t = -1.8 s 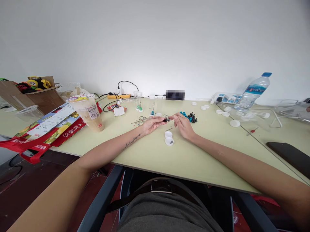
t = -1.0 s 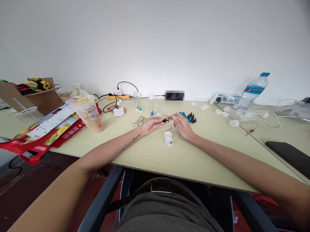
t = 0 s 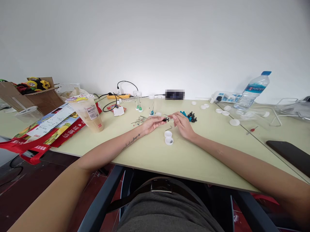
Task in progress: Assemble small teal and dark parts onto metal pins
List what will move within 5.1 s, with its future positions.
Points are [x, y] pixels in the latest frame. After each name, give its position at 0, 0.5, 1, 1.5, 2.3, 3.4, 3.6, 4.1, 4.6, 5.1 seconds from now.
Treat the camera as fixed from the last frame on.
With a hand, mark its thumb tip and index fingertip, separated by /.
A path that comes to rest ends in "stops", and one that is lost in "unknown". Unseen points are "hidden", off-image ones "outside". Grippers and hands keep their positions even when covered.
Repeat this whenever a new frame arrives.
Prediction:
right hand: [175, 117]/[170, 122] [176, 117]/[170, 123] [168, 122]/[169, 123] [169, 122]/[168, 121] [171, 119]/[169, 124] [170, 120]/[170, 116] [171, 119]/[170, 126] [169, 121]/[169, 119] [172, 118]/[171, 125] [176, 115]/[170, 119]

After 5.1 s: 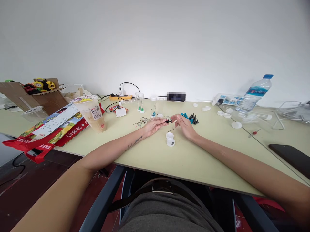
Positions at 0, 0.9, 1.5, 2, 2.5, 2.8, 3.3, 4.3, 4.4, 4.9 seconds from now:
right hand: [178, 117]/[171, 121] [181, 116]/[171, 121] [180, 116]/[171, 124] [179, 116]/[170, 120] [178, 116]/[170, 122] [177, 117]/[170, 121] [172, 121]/[170, 123] [174, 119]/[172, 125] stops

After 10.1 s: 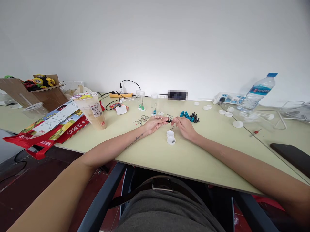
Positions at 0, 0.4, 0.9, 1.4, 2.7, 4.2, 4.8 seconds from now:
small black part on a metal pin: [170, 121] [169, 120] [172, 122] [171, 121] [165, 125] [169, 116] [170, 112]
clear tube holding a teal pin assembly: [155, 105] [155, 105] [155, 105] [155, 105] [155, 105] [145, 103] [145, 103]
left hand: [167, 120]/[168, 118] [166, 119]/[167, 118] [171, 122]/[171, 118] [171, 122]/[171, 120] [157, 102]/[153, 90] [163, 111]/[160, 103] [162, 114]/[167, 109]
right hand: [175, 118]/[172, 126] [171, 122]/[171, 122] [175, 120]/[175, 127] [173, 121]/[172, 126] [177, 119]/[172, 120] [182, 114]/[179, 114] [184, 113]/[181, 113]

